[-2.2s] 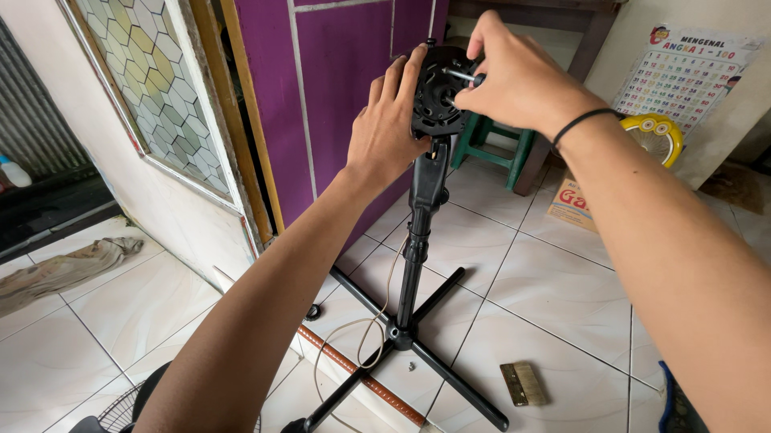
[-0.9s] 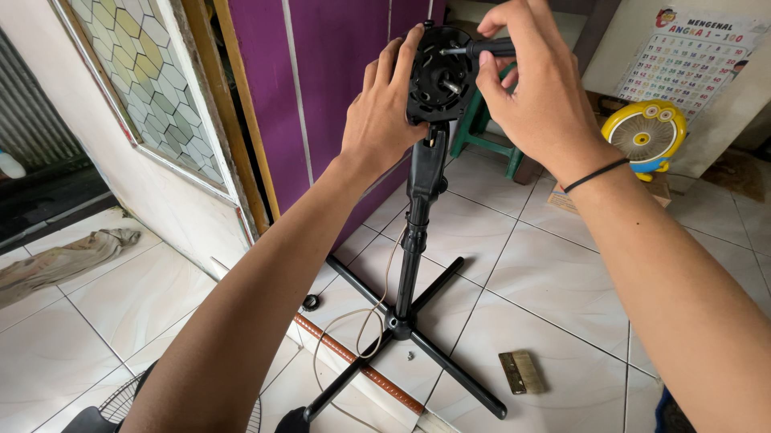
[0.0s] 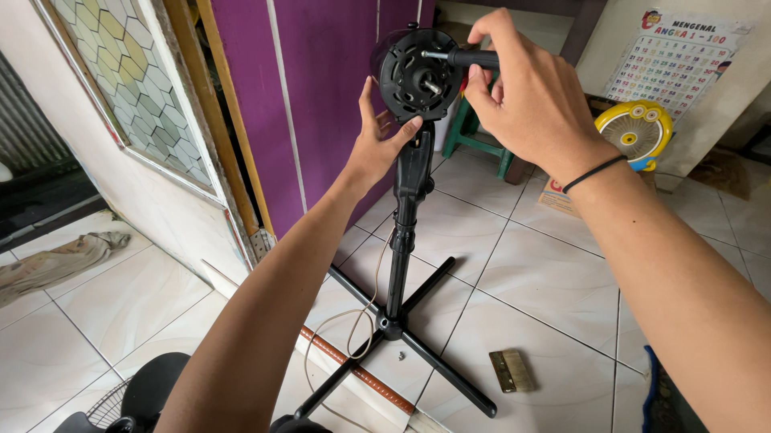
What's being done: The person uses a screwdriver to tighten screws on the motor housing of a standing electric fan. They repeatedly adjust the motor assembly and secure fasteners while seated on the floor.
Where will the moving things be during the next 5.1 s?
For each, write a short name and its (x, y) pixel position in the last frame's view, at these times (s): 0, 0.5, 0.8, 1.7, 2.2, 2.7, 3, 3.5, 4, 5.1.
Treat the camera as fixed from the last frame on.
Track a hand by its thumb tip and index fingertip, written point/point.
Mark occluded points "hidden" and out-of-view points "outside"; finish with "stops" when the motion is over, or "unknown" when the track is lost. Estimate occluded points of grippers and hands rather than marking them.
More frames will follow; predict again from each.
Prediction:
left hand: (420, 119)/(364, 79) (419, 119)/(365, 84) (424, 120)/(361, 56) (424, 122)/(396, 41) (426, 120)/(400, 40) (425, 121)/(400, 39) (424, 120)/(400, 40) (426, 131)/(400, 39) (423, 124)/(402, 36) (424, 148)/(374, 74)
right hand: (473, 69)/(479, 47) (470, 63)/(476, 53) (462, 65)/(476, 56) (468, 73)/(480, 53) (469, 67)/(481, 44) (467, 51)/(485, 50) (464, 74)/(472, 51) (469, 52)/(487, 53) (475, 60)/(480, 53) unknown

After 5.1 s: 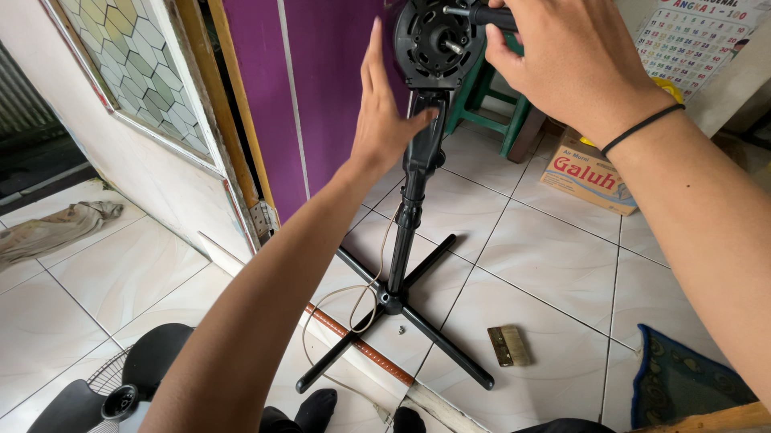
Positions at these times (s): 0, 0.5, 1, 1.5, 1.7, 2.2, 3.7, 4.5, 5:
black-handled screwdriver: hidden (482, 10) (483, 8) (484, 13) (497, 14) (503, 17) (514, 20) (502, 19) (502, 18)
left hand: (434, 118)/(384, 33) (434, 105)/(433, 94) (436, 105)/(431, 98) (438, 107)/(402, 79) (434, 107)/(354, 50) (419, 87)/(401, 6) (450, 107)/(439, 59) (440, 92)/(432, 56) (441, 94)/(432, 57)

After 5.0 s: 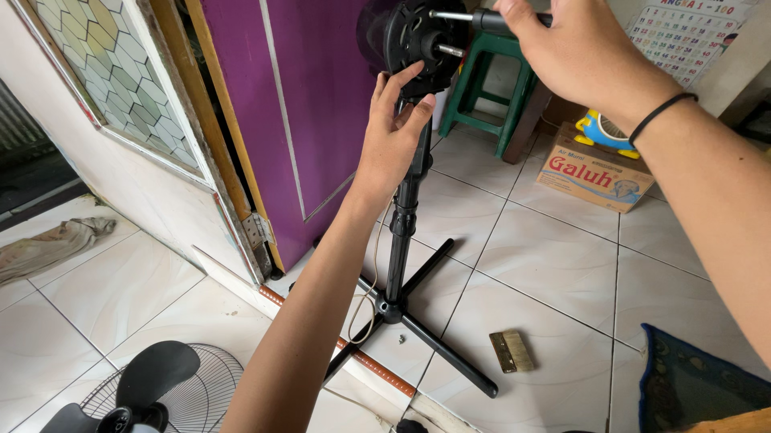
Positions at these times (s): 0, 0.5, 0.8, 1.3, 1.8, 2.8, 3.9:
left hand: (429, 98)/(419, 61) (429, 96)/(419, 61) (427, 97)/(416, 57) (427, 97)/(415, 57) (431, 106)/(413, 70) (423, 97)/(413, 60) (420, 107)/(371, 32)
right hand: (502, 8)/(506, 12) (491, 22)/(514, 18) (495, 35)/(507, 18) (486, 17)/(498, 27) (496, 44)/(498, 20) (490, 20)/(497, 38) (486, 24)/(491, 10)

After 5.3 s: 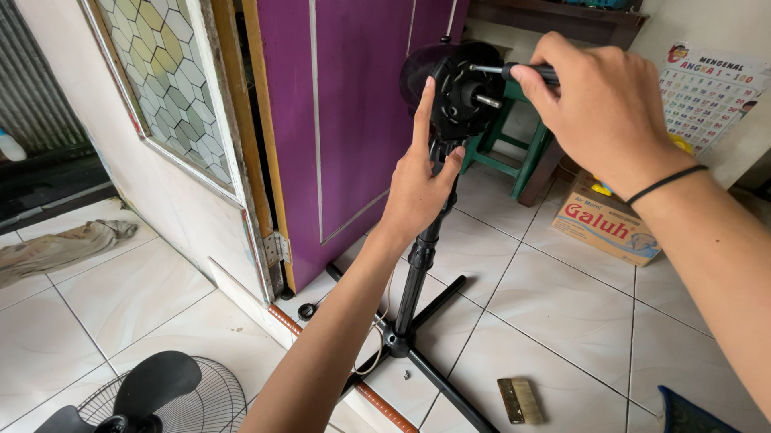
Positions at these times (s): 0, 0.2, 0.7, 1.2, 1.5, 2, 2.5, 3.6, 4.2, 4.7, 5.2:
black-handled screwdriver: (513, 72) (516, 74) (518, 74) (511, 78) (515, 77) (504, 81) (508, 82) (509, 82) (482, 74) (510, 80) (536, 88)
left hand: (461, 149)/(422, 79) (458, 150)/(420, 80) (457, 156)/(423, 83) (458, 121)/(438, 40) (458, 119)/(454, 41) (455, 118)/(454, 46) (455, 118)/(453, 48) (456, 119)/(455, 44) (455, 120)/(451, 45) (459, 120)/(450, 46) (456, 124)/(429, 48)
right hand: (519, 74)/(543, 75) (520, 68)/(540, 78) (522, 77)/(532, 76) (514, 92)/(512, 66) (515, 81)/(510, 77) (514, 101)/(511, 78) (514, 84)/(501, 77) (507, 77)/(497, 71) (511, 96)/(487, 74) (497, 87)/(488, 72) (524, 93)/(527, 82)

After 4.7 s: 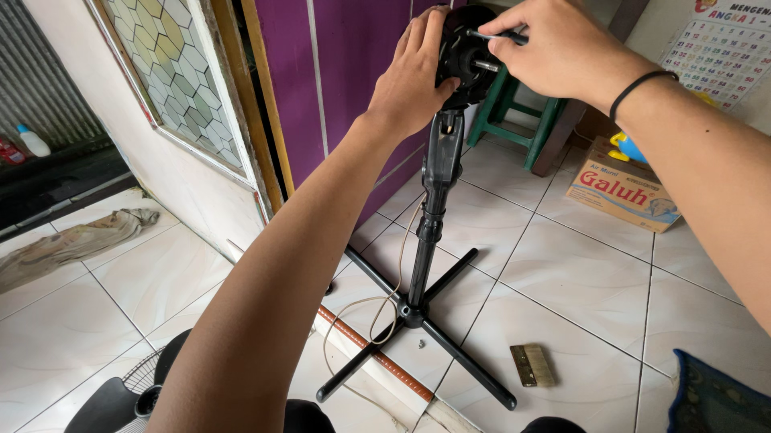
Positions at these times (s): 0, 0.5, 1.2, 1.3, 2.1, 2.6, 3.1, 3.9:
black-handled screwdriver: (505, 36) (532, 43) (492, 243) (478, 269) (453, 318) (454, 326) (459, 329) (458, 332)
left hand: (456, 83)/(443, 4) (452, 87)/(420, 8) (409, 243)/(395, 213) (405, 260)/(397, 236) (416, 294)/(417, 286) (413, 360)/(411, 352) (411, 361)/(407, 348) (418, 365)/(407, 349)
right hand: (491, 45)/(482, 29) (519, 49)/(522, 37) (490, 235)/(490, 236) (474, 264)/(474, 265) (446, 319)/(450, 317) (448, 332)/(457, 333) (453, 335)/(460, 337) (453, 338)/(459, 342)

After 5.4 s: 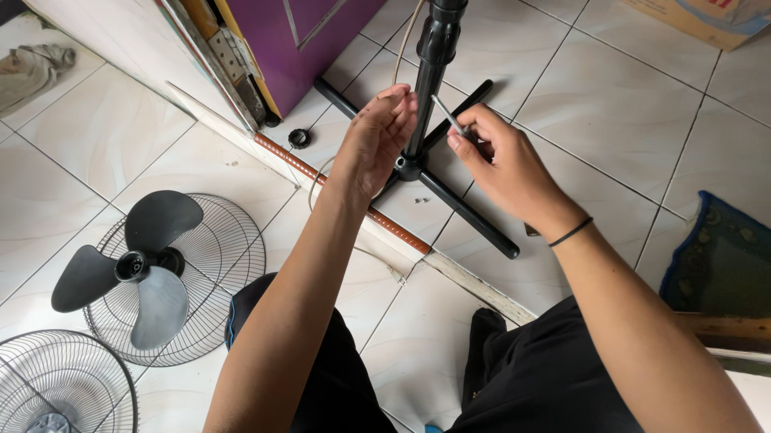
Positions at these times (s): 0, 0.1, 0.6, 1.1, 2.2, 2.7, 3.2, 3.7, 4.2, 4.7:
black-handled screwdriver: (463, 131) (457, 128) (451, 129) (456, 129) (450, 131) (451, 129) (453, 131) (454, 136) (478, 108) outside
left hand: (400, 92)/(406, 90) (399, 90)/(404, 90) (412, 98)/(422, 89) (416, 99)/(427, 90) (410, 99)/(419, 94) (411, 100)/(419, 94) (418, 100)/(424, 94) (421, 109)/(426, 103) (412, 79)/(422, 86) unknown
right hand: (455, 143)/(461, 145) (446, 139)/(453, 138) (441, 142)/(432, 95) (446, 138)/(432, 94) (444, 143)/(433, 102) (447, 145)/(433, 107) (448, 142)/(437, 102) (448, 152)/(436, 105) (468, 119)/(460, 71) outside

